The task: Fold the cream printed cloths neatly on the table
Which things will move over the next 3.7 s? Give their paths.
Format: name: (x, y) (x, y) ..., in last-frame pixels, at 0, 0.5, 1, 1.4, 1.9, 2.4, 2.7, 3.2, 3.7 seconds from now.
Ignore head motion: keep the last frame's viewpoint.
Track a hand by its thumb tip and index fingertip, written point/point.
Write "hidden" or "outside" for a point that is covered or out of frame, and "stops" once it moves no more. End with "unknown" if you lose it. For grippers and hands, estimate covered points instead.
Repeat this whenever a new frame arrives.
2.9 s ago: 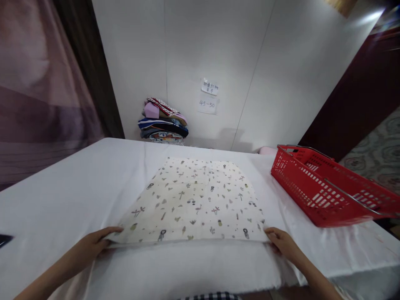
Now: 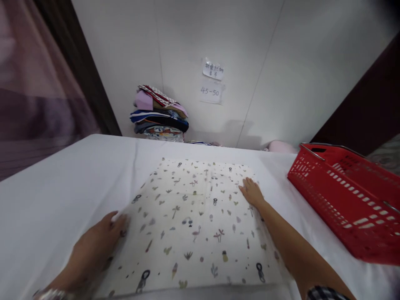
left hand: (126, 217)/(119, 213) (162, 166)/(158, 171) (159, 161)/(153, 160) (166, 169)/(160, 163) (164, 176)/(160, 169) unknown
right hand: (241, 187)/(244, 180) (238, 186)/(241, 179) (228, 178)/(232, 172) (234, 172)/(238, 168) (239, 182)/(242, 176) (269, 240)/(268, 224) (269, 250)/(262, 237) (220, 280)/(212, 270) (223, 270)/(213, 265)

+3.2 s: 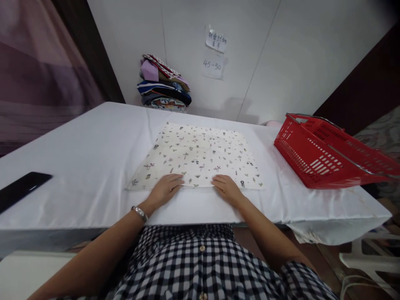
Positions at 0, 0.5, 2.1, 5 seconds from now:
cream printed cloth: (200, 150) (200, 151) (202, 154) (204, 160)
left hand: (181, 185)/(185, 182) (178, 185)/(184, 184) (140, 194)/(153, 187) (167, 139)/(163, 136)
right hand: (215, 187)/(210, 184) (217, 184)/(210, 182) (248, 190)/(239, 185) unknown

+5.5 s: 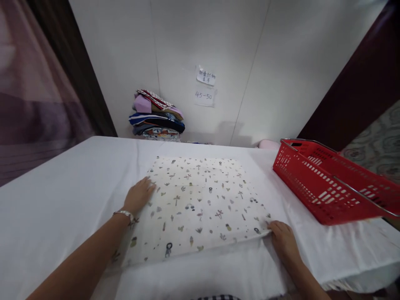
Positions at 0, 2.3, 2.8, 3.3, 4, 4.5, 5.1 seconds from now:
right hand: (274, 234)/(265, 231) (239, 166)/(240, 166) (240, 164)/(240, 165) (240, 163)/(241, 165) (238, 163)/(238, 166) (225, 161)/(222, 158) (223, 162)/(221, 163)

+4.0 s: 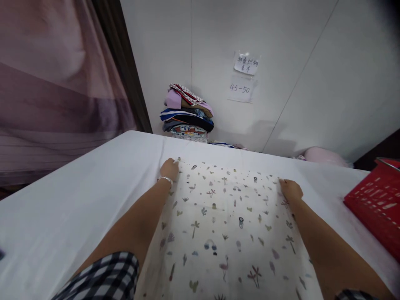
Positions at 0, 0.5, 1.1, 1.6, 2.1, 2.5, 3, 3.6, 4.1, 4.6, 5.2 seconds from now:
left hand: (178, 162)/(176, 162) (191, 165)/(193, 160) (190, 167)/(193, 168) (190, 167)/(194, 169) (205, 169)/(206, 165) (200, 171)/(204, 171) (199, 173)/(204, 173) (206, 167)/(209, 164) (211, 168)/(210, 170) (209, 171)/(210, 172) (207, 167)/(208, 168)
right hand: (280, 180)/(280, 183) (261, 175)/(256, 170) (258, 175)/(255, 176) (258, 175)/(253, 171) (247, 174)/(243, 169) (246, 174)/(243, 173) (242, 175)/(237, 173) (243, 172)/(240, 173) (242, 173)/(239, 174) (240, 173)/(238, 175) (238, 171)/(237, 174)

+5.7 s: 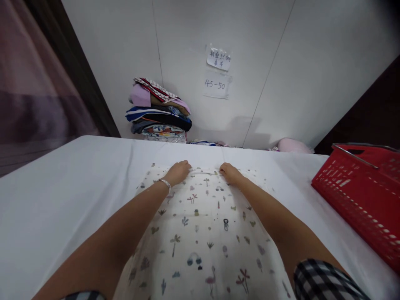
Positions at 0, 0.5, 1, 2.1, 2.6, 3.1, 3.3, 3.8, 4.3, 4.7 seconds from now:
cream printed cloth: (207, 222) (207, 221) (207, 221) (206, 221) (208, 222) (206, 277) (203, 281) (214, 274) (210, 279) (210, 278)
left hand: (187, 171)/(190, 171) (188, 169)/(189, 169) (187, 168)/(189, 169) (186, 164)/(189, 164) (181, 178)/(185, 172) (147, 254)/(160, 247) (123, 272)/(144, 259) (121, 276)/(140, 265) stops
right hand: (221, 171)/(219, 173) (221, 169)/(221, 172) (221, 171)/(222, 172) (222, 165)/(221, 166) (229, 174)/(225, 174) (248, 254)/(238, 243) (249, 286)/(237, 259) (287, 275)/(279, 266) (304, 272)/(301, 271) (308, 270)/(303, 265)

